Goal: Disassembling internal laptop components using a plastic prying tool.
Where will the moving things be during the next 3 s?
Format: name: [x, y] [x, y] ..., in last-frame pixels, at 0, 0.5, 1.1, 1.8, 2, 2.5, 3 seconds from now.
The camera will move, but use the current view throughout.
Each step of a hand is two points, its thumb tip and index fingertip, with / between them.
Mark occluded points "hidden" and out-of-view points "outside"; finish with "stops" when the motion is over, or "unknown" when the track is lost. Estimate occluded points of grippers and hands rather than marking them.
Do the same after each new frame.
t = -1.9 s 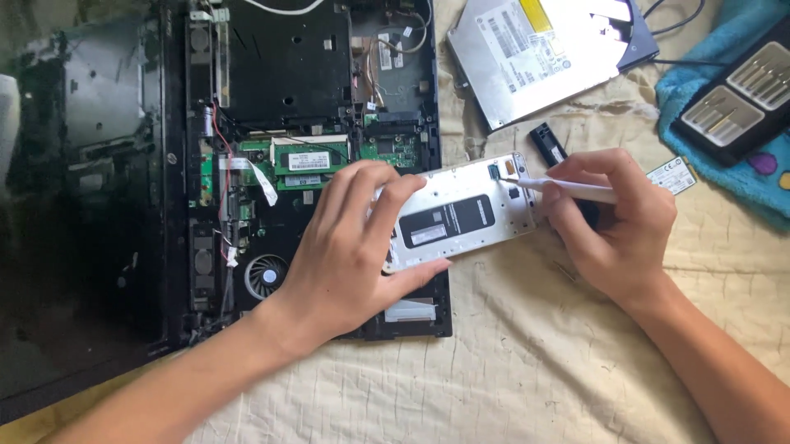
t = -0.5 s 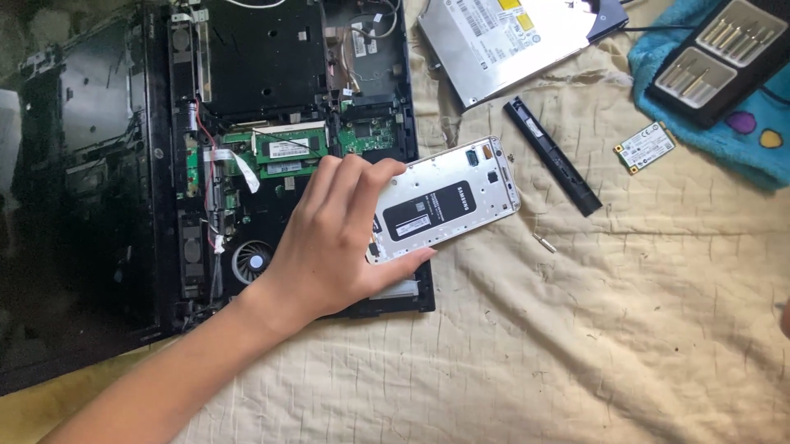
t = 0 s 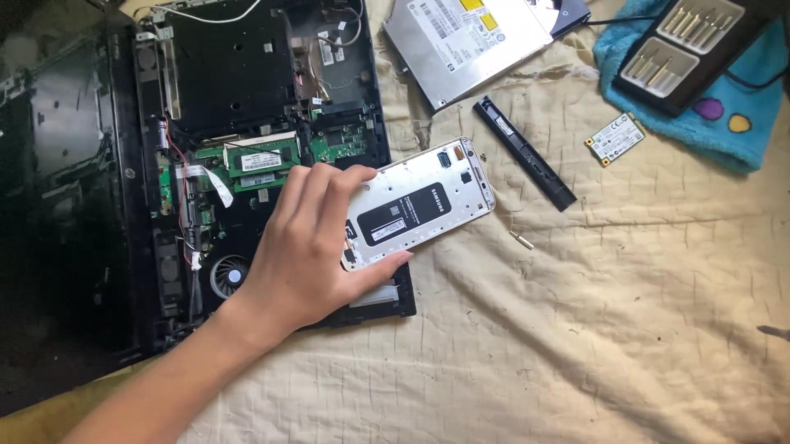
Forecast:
opened Samsung smartphone: [415, 207] [416, 210] [453, 276] [443, 243] [440, 260] [426, 215] [407, 214]
white precision screwdriver: hidden hidden [563, 125] [534, 133] stops
left hand: [399, 249]/[368, 171] [410, 250]/[382, 173] [417, 299]/[427, 318] [400, 272]/[409, 259] [392, 276]/[402, 263] [383, 236]/[371, 199] [355, 206]/[348, 184]

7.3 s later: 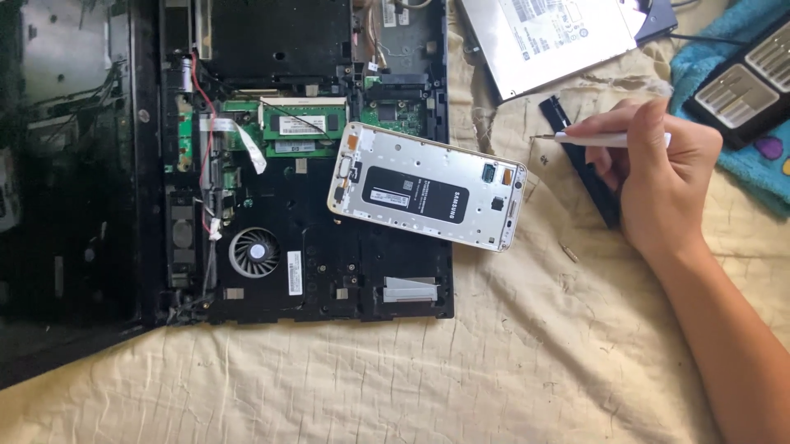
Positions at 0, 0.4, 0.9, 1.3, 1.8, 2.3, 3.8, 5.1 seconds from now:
white precision screwdriver: [606, 139] [599, 137] [604, 129] [637, 122] [620, 142] [531, 179] [526, 190] [522, 187]
right hand: [648, 101]/[575, 139] [644, 97]/[571, 137] [660, 89]/[575, 122] [714, 71]/[606, 112] [700, 99]/[587, 140] [566, 164]/[510, 181] [549, 173]/[500, 193] [559, 174]/[497, 185]

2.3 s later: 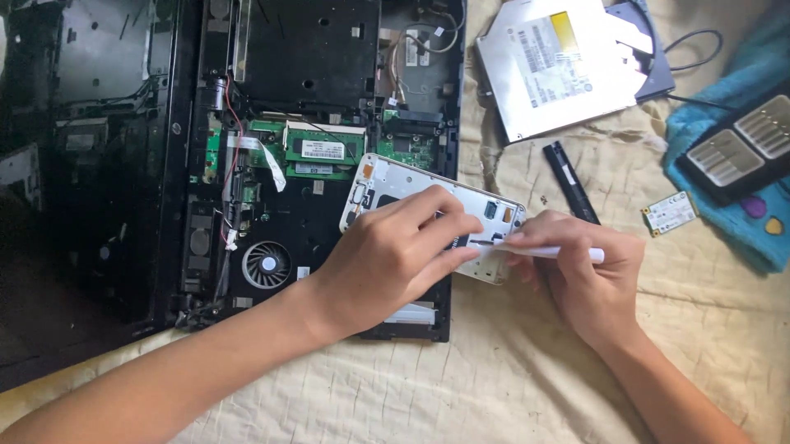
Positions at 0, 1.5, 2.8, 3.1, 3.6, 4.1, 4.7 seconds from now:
white precision screwdriver: [541, 250] [535, 260] [532, 256] [534, 255] [527, 261] [522, 253] [519, 245]
left hand: [467, 247]/[474, 231] [468, 257]/[462, 255] [469, 256]/[464, 251] [469, 257]/[464, 253] [466, 259]/[460, 257] [469, 257]/[460, 257] [474, 260]/[471, 236]
right hand: [576, 243]/[519, 246] [559, 249]/[509, 257] [568, 251]/[507, 249] [573, 250]/[507, 249] [529, 265]/[497, 248] [504, 266]/[497, 248] [506, 256]/[498, 244]

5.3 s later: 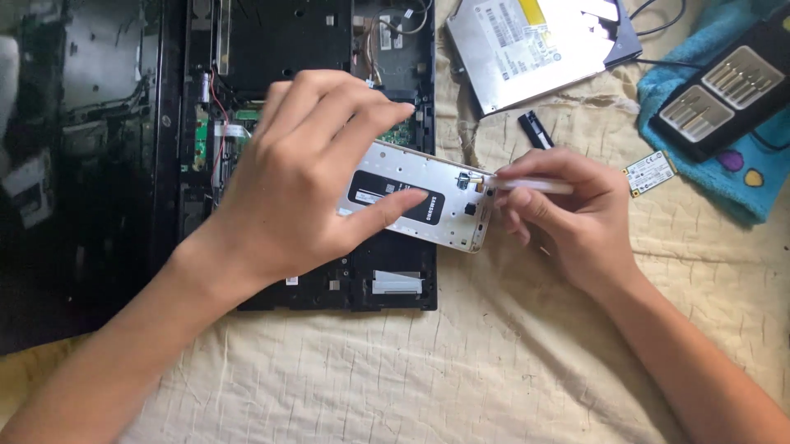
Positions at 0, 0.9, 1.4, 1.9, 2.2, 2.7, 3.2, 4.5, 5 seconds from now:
opened Samsung smartphone: [407, 194] [414, 171] [411, 170] [418, 173] [422, 173] [422, 174] [429, 169] [427, 179] [428, 180]
white precision screwdriver: [525, 184] hidden hidden hidden hidden hidden hidden [387, 202] hidden
left hand: [424, 194]/[411, 109] [403, 217]/[379, 128] [396, 218]/[371, 123] [396, 219]/[380, 126] [393, 219]/[380, 126] [395, 218]/[380, 128] [378, 206]/[385, 134] [401, 218]/[348, 89] [398, 210]/[343, 89]

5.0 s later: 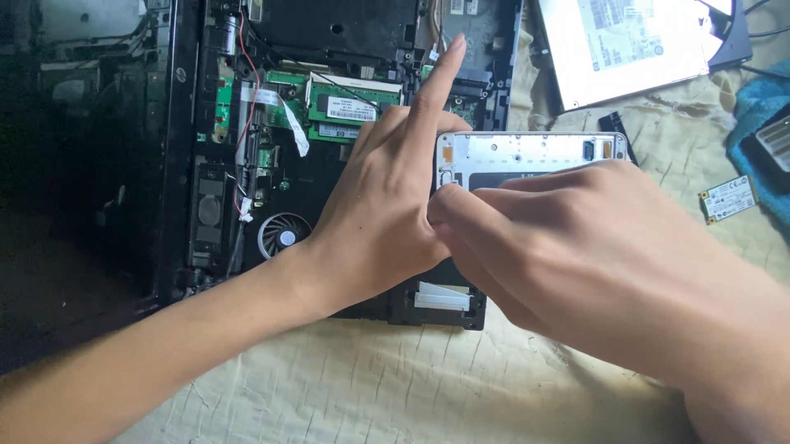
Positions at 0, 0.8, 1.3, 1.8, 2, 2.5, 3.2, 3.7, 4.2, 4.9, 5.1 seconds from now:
left hand: [471, 202]/[454, 51] [464, 201]/[471, 58] stops
right hand: [462, 239]/[479, 236] [459, 248]/[480, 225] [455, 242]/[485, 232] [475, 229]/[488, 232] [466, 233]/[482, 227] [469, 255]/[471, 230] [473, 225]/[481, 204] [492, 270]/[495, 263] [484, 261]/[485, 259] [499, 267]/[476, 248] [490, 267]/[479, 246]

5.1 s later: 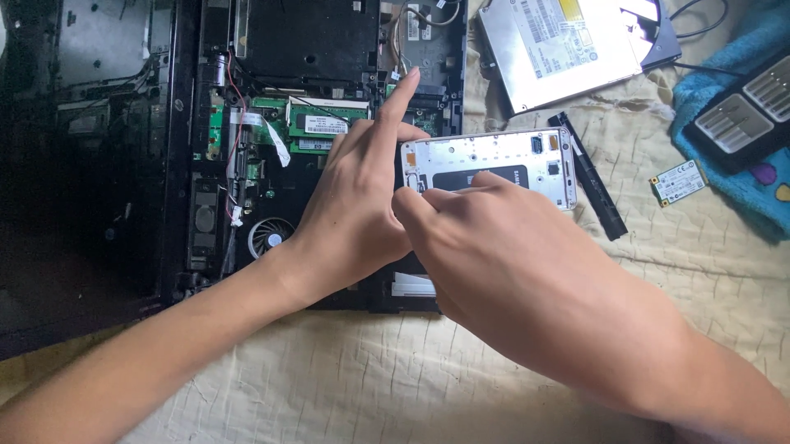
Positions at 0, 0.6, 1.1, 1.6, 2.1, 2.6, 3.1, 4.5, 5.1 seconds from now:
left hand: [436, 209]/[412, 76] [438, 212]/[412, 77] [441, 199]/[411, 79] [437, 213]/[412, 75] [436, 205]/[413, 77] [440, 217]/[414, 76] [435, 202]/[412, 76] [428, 219]/[419, 79] [418, 213]/[416, 81]
right hand: [446, 253]/[435, 235] [431, 238]/[434, 232] [434, 237]/[430, 215] [439, 236]/[440, 218] [425, 235]/[423, 234] [439, 232]/[430, 215] [434, 239]/[422, 226] [453, 245]/[439, 218] [449, 244]/[441, 201]

